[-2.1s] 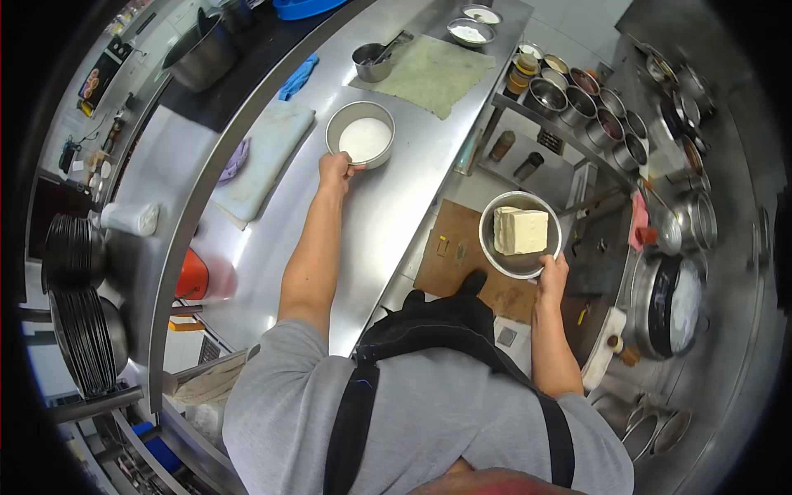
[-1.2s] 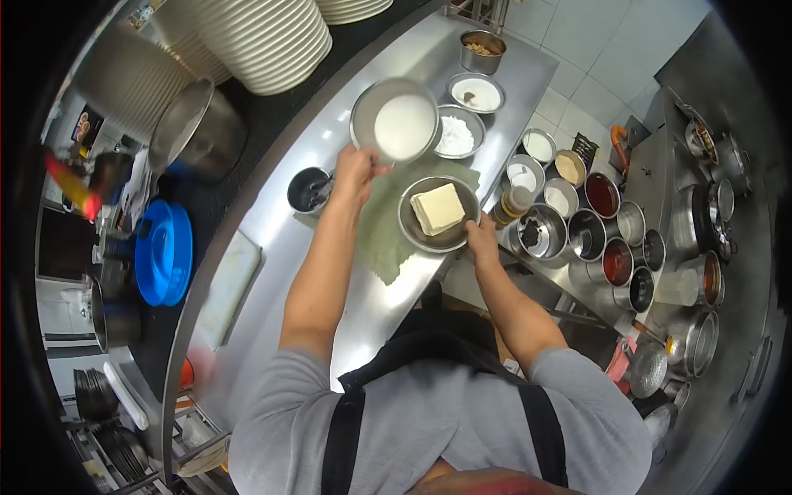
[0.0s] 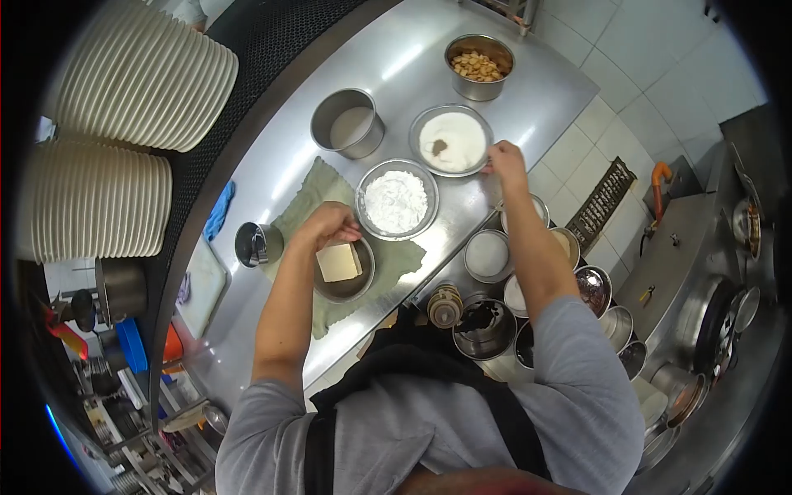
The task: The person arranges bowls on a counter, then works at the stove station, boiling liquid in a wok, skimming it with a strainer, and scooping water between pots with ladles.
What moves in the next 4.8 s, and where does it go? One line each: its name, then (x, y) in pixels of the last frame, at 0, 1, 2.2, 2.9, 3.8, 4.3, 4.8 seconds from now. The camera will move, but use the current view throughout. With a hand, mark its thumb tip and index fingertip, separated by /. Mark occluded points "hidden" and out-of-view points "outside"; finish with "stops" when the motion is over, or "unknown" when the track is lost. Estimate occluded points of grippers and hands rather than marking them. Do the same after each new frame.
steel bowl of white flour: (397, 199) (480, 232) stops
steel bowl of sugar with brown spice: (450, 140) (470, 107) stops
steel ladle with wooden handle: (594, 437) (594, 437) (594, 437) (594, 437) (602, 461) (604, 462) (605, 473)
left hand: (350, 214)/(354, 218) (340, 203)/(337, 188) (391, 416)/(392, 399) (516, 482)/(536, 468) (584, 470)/(581, 469) (653, 446)/(657, 442) (630, 469)/(626, 464)
right hand: (488, 150)/(485, 153) (494, 190)/(483, 172) (408, 443)/(408, 445) outside (567, 486)/(574, 483) (563, 484)/(569, 482) outside/(578, 493)

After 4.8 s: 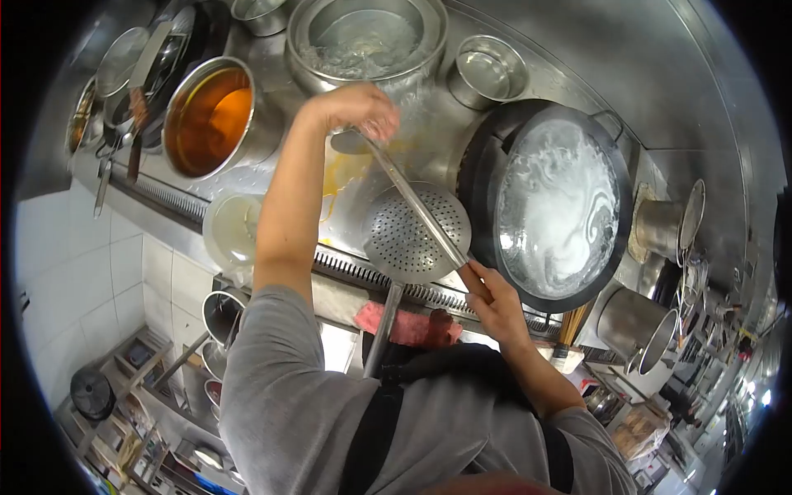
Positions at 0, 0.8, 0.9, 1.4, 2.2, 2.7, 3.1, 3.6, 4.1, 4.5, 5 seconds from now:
steel ladle with wooden handle: (415, 204) (394, 195) (398, 208) outside outside (405, 55) (401, 86) (426, 171) (393, 157) (367, 72) (392, 100)
left hand: (399, 111)/(396, 124) (419, 234)/(421, 212) (365, 195)/(349, 171) (361, 262)/(360, 249) (367, 269)/(368, 245) (354, 268)/(354, 247) (356, 194)/(357, 177) (366, 82)/(379, 84) (336, 72)/(341, 69) outside (388, 277)/(373, 264)
right hand: (471, 294)/(474, 263) (450, 293)/(442, 267) (455, 312)/(451, 281) (551, 135)/(573, 86) (595, 189)/(618, 149) (436, 120)/(438, 111) (403, 143)/(405, 142) (476, 293)/(458, 258) (404, 176)/(399, 184) (374, 158)/(390, 158) (436, 227)/(444, 208)

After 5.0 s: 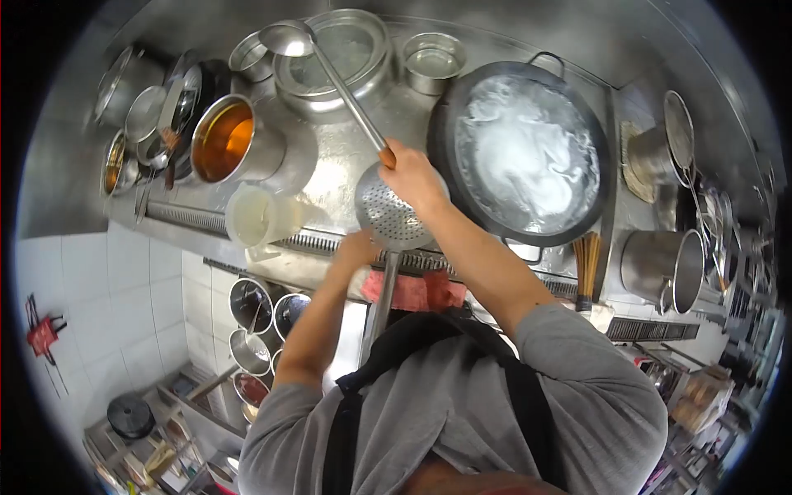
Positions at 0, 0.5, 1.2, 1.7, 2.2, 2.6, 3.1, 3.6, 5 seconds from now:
steel ladle with wooden handle: (344, 93) (631, 105) (621, 278) stops
perforated steel skimmer: (398, 205) (397, 199) (385, 174) (377, 184) (359, 168) (345, 162) (313, 139) stops
large steel stockpot: (662, 270) (662, 270) (662, 270) (672, 287) (642, 315) (471, 248) (370, 210) (373, 211) (383, 220)
long-handled mesh strainer: (679, 131) (679, 131) (679, 131) (679, 131) (679, 131) (679, 131) (679, 131) (679, 131) (599, 112)
left hand: (381, 242)/(369, 236) (378, 271)/(370, 259) (404, 257)/(390, 238) (358, 299)/(343, 285) (325, 255)/(317, 241) (329, 245)/(324, 234) (283, 228)/(289, 220) (320, 240)/(320, 236) (416, 358)/(416, 356)
right hand: (386, 165)/(392, 151) (622, 155)/(625, 150) (641, 316)/(648, 311) (688, 323)/(684, 324) (706, 353)/(701, 352) (571, 277)/(573, 275) (433, 233)/(436, 233) (602, 270)/(610, 256) (637, 250)/(636, 242)

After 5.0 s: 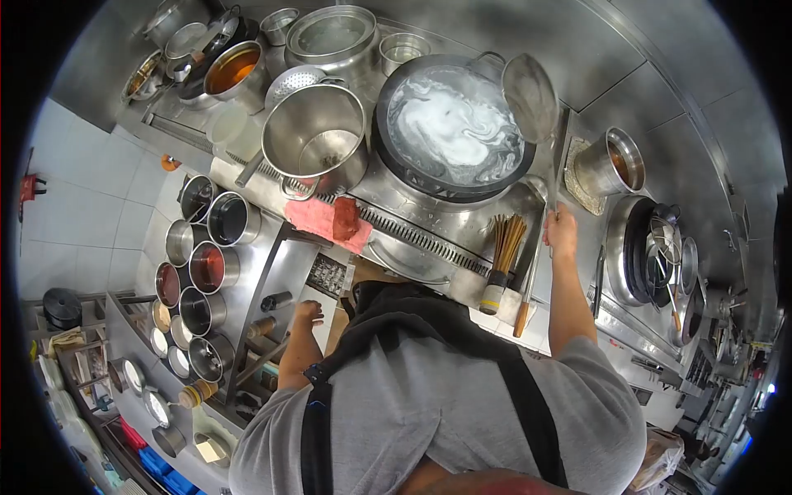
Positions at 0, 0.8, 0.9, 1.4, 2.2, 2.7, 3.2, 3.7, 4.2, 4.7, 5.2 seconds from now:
long-handled mesh strainer: (530, 99) (444, 111) (440, 101) (538, 66) (483, 90) (587, 90) (562, 100) (468, 123) (436, 105) (489, 77) (546, 52)
left hand: (320, 303)/(321, 303) (312, 307)/(312, 307) (314, 304)/(316, 303) (323, 322)/(323, 322) (436, 256)/(439, 262) (589, 413)/(598, 423) (318, 317)/(311, 314) (330, 304)/(330, 304) (326, 316)/(327, 315) (325, 311)/(323, 311) (410, 235)/(411, 233)
right hand: (550, 211)/(551, 207) (465, 209)/(464, 212) (466, 199)/(465, 201) (542, 180)/(541, 178) (506, 179)/(505, 183) (570, 189)/(569, 188) (567, 222)/(567, 210) (508, 244)/(507, 245) (476, 201)/(476, 204) (555, 158)/(561, 145) (516, 199)/(513, 195)

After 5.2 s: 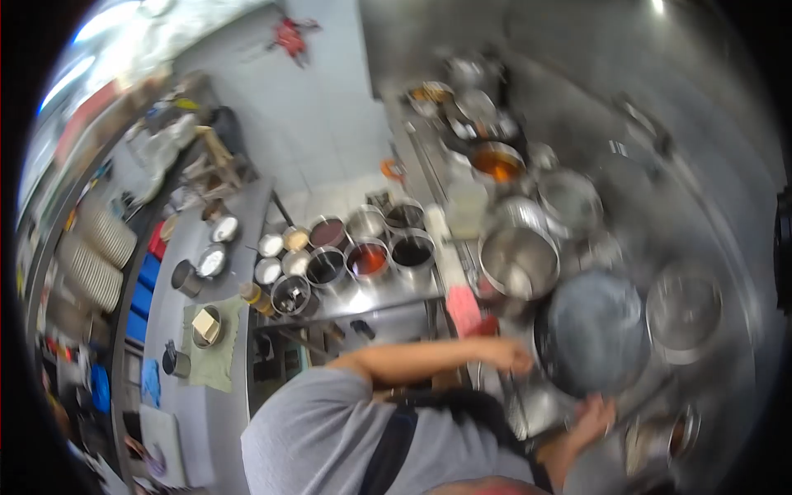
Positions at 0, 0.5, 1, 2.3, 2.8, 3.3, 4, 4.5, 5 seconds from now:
steel ladle with wooden handle: hidden (573, 444) (572, 464) (605, 222) (670, 370) (631, 396) (639, 416) (583, 469) (580, 469)
long-handled mesh strainer: (684, 312) (529, 246) (534, 262) (535, 255) stops
left hand: (526, 370)/(525, 372) (479, 317)/(484, 312) (480, 293)/(480, 307) (479, 276)/(472, 281) (488, 283)/(491, 278) (480, 285)/(480, 290) (557, 493)/(569, 494) (452, 433)/(444, 434) (479, 434)/(484, 438)
right hand: (600, 399)/(600, 396) (555, 447)/(562, 445) (528, 492)/(542, 490) (609, 229)/(609, 231) (658, 385)/(659, 388) (602, 433)/(620, 424) (582, 470)/(597, 468) outside/(564, 494) outside/(561, 494)

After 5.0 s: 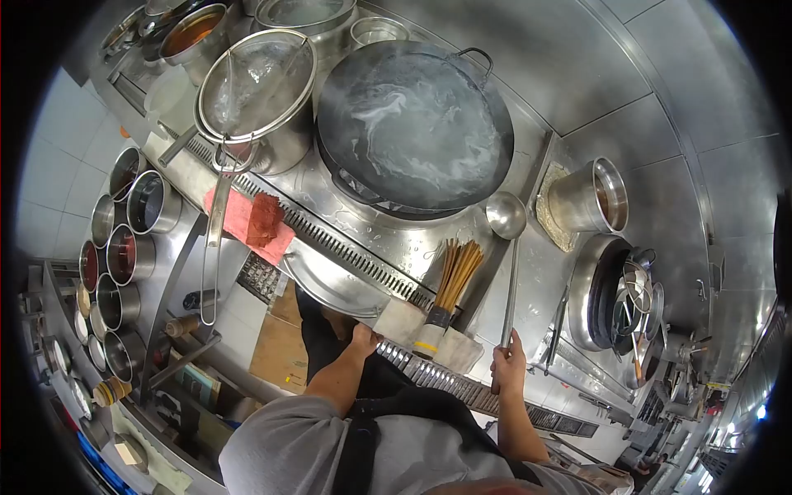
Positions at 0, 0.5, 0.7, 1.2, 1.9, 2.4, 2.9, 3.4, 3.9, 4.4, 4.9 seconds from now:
steel ladle with wooden handle: (512, 287) (512, 287) (512, 285) (513, 286) (497, 176) (408, 178) (337, 108) (312, 101) (442, 152) (376, 147) (293, 85)
long-handled mesh strainer: (255, 84) (255, 84) (255, 84) (255, 84) (255, 84) (245, 83) (239, 82) (239, 82) (244, 81) (242, 81) (235, 82)
left hand: (371, 313)/(380, 312) (382, 315)/(384, 312) (382, 315)/(384, 312) (382, 315)/(383, 311) (186, 233)/(219, 239) (217, 202)/(236, 199) (180, 208)/(190, 198) (181, 208)/(191, 199) (182, 208)/(192, 199) (182, 208)/(190, 203) (176, 209)/(184, 204)
right hand: (497, 351)/(513, 331) (498, 349)/(513, 330) (498, 350)/(513, 330) (498, 349)/(513, 330) (498, 255)/(512, 224) (433, 229)/(424, 214) (385, 175)/(369, 158) (328, 200)/(350, 154) (439, 230)/(458, 191) (396, 192)/(398, 181) (314, 151)/(330, 130)

